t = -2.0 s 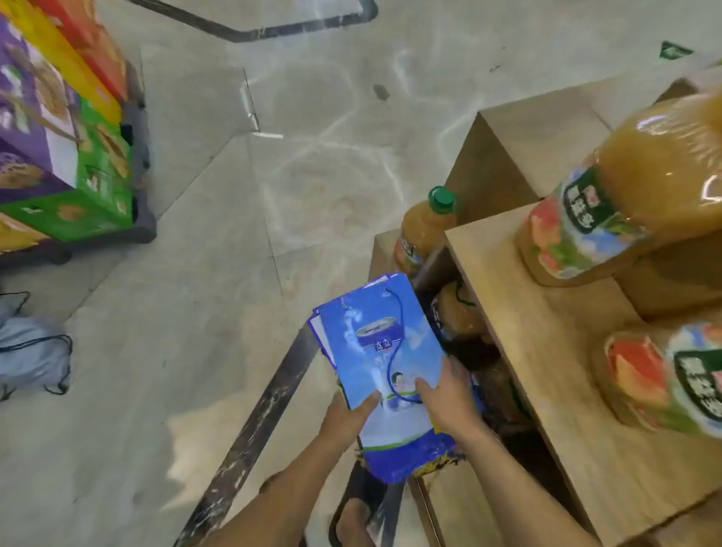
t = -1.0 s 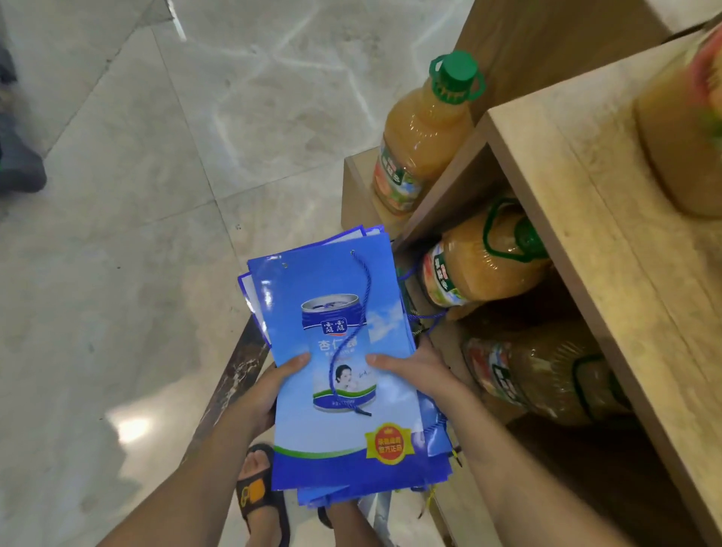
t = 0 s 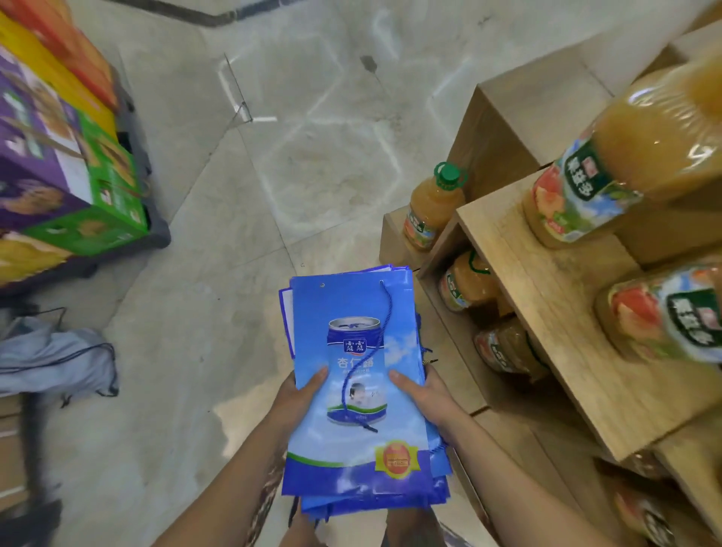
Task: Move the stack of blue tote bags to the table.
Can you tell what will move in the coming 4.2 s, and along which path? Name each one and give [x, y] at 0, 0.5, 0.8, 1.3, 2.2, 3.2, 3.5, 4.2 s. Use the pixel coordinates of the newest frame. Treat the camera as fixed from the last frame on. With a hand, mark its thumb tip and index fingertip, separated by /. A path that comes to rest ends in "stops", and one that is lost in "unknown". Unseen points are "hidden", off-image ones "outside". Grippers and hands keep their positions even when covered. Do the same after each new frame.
stack of blue tote bags: [363, 392] [329, 497] outside outside hidden hidden hidden hidden
blue tote bag with rope handles: [357, 381] [327, 485] outside outside hidden hidden hidden hidden
left hand: [328, 365]/[323, 363] [294, 472]/[297, 434] outside outside unknown
right hand: [389, 376]/[402, 367] [358, 531]/[398, 476] outside outside unknown

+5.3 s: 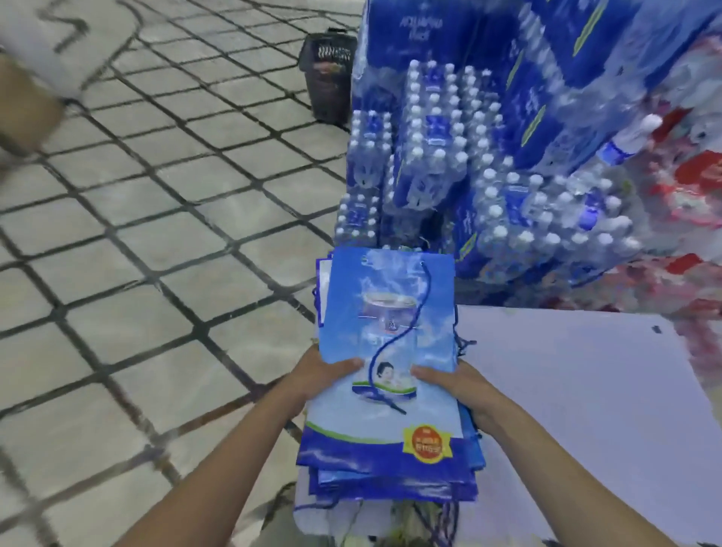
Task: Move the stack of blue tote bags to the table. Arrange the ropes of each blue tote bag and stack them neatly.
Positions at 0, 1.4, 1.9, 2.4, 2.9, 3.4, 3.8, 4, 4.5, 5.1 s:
stack of blue tote bags: [389, 381] [362, 419] [372, 478] outside stops
blue tote bag with rope handles: [387, 359] [354, 369] [368, 402] [417, 452] [582, 473] [578, 431] [582, 460] [583, 461] [596, 489] [592, 492]
left hand: [366, 361]/[358, 345] [328, 378]/[324, 385] [329, 419]/[303, 373] outside/[416, 460] [470, 495]/[472, 476] [558, 474]/[562, 455] [549, 480]/[545, 442] [547, 473]/[544, 437] [553, 480]/[543, 453] [549, 508]/[544, 452]
right hand: [414, 372]/[413, 364] [386, 402]/[382, 391] [422, 421]/[437, 400] [479, 426]/[457, 408] [672, 444]/[657, 428] [638, 373]/[626, 381] [599, 484]/[581, 479] [573, 518]/[568, 510] [661, 494]/[641, 478] [678, 445]/[651, 432]

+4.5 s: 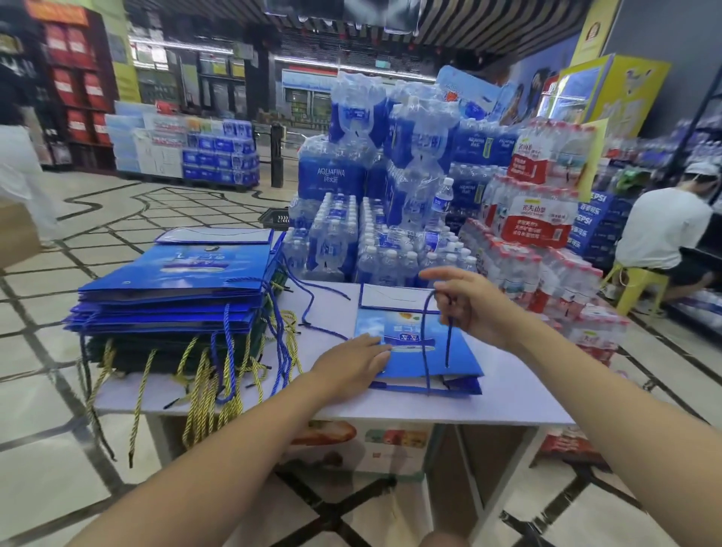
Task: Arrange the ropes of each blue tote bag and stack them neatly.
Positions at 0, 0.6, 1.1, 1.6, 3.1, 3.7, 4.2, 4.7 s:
blue tote bag with rope handles: [413, 338] [411, 344] [410, 345] [398, 337] [398, 331] [387, 334] [398, 340] [391, 340]
left hand: [383, 352]/[385, 352] [387, 389]/[384, 349] [379, 382]/[380, 349] [372, 376]/[378, 344] [368, 352]/[368, 368] [371, 364]/[377, 363] [380, 369]/[380, 348] [383, 378]/[382, 351]
right hand: [434, 289]/[418, 281] [424, 236]/[412, 239] [402, 271]/[396, 279] [396, 362]/[390, 368] [376, 353]/[376, 375] [391, 340]/[389, 359] [391, 316]/[396, 323] [378, 306]/[398, 330]

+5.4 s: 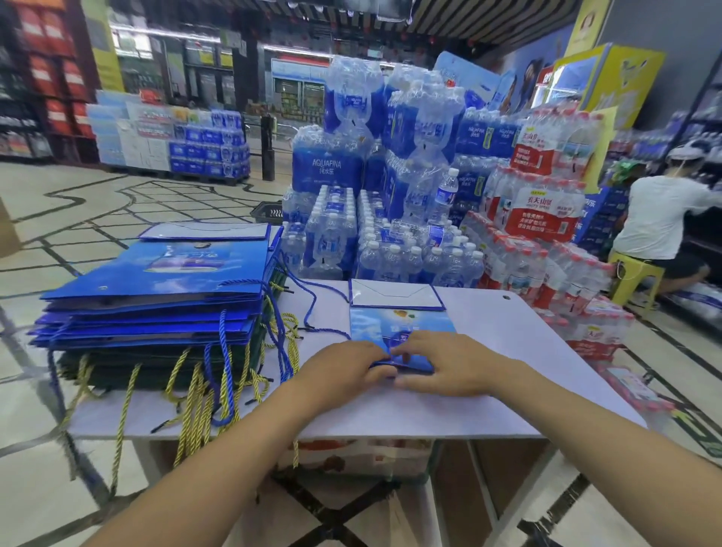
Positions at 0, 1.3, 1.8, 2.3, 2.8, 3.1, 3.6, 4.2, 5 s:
blue tote bag with rope handles: [400, 327] [418, 329] [420, 328] [419, 328] [395, 323] [393, 320] stops
left hand: [396, 364]/[384, 370] [384, 372]/[367, 353] [392, 339]/[394, 336] [412, 357]/[417, 345] [407, 360]/[393, 336] [405, 360]/[393, 338] [406, 361]/[395, 341] [397, 347]/[396, 345] [395, 342]/[392, 345]
right hand: [396, 375]/[394, 359] [437, 372]/[435, 358] [439, 365]/[434, 357] [462, 354]/[448, 367] [444, 383]/[469, 396] [444, 371]/[446, 379] [444, 350]/[435, 343] [435, 341]/[425, 325] [431, 354]/[429, 366]

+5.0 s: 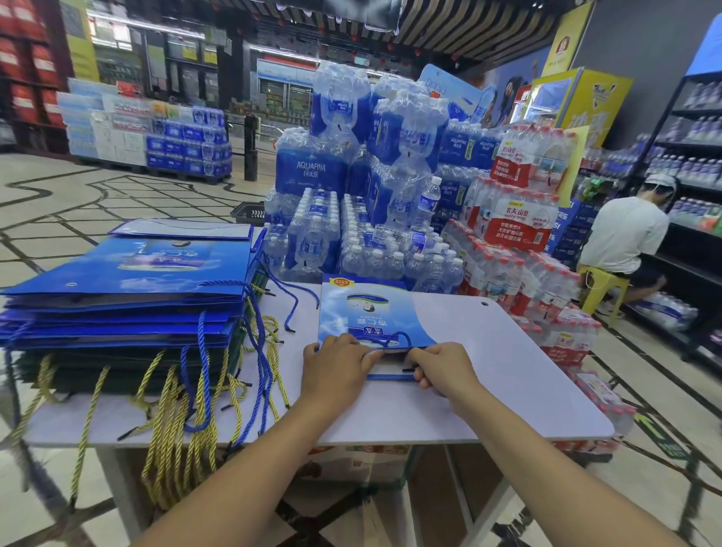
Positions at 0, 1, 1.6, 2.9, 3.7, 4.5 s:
blue tote bag with rope handles: [375, 321] [385, 330] [381, 327] [401, 340] [422, 335] [514, 342]
left hand: [377, 347]/[373, 350] [398, 372]/[388, 356] [396, 375]/[392, 358] [385, 319]/[378, 301] [396, 357]/[386, 335] [492, 357]/[477, 339]
right hand: [411, 359]/[409, 371] [424, 311]/[421, 314] [381, 304]/[385, 320] [388, 367]/[401, 339] [403, 349]/[411, 330] [498, 356]/[493, 337]

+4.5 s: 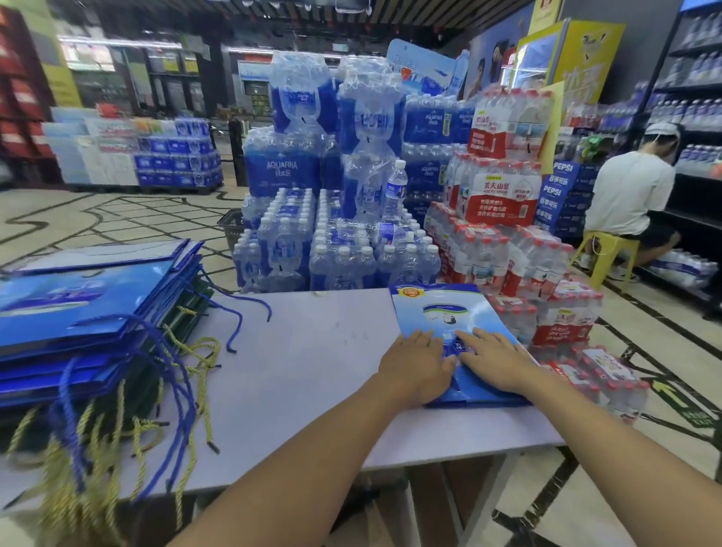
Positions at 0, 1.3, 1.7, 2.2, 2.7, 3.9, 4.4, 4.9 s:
blue tote bag with rope handles: [79, 293] [228, 270] [357, 317] [347, 337] [347, 336] [352, 333] stops
left hand: [450, 355]/[437, 335] [210, 337]/[212, 259] [317, 377]/[324, 331] [315, 386]/[318, 360] [316, 383]/[319, 360] [302, 394]/[312, 379] [302, 382]/[308, 381] [302, 391]/[311, 380]
right hand: [461, 351]/[458, 329] [248, 268]/[237, 269] [395, 313]/[392, 323] [379, 404]/[374, 407] [372, 387]/[371, 396] [318, 363]/[316, 372] [315, 369]/[315, 375] [321, 369]/[312, 379]

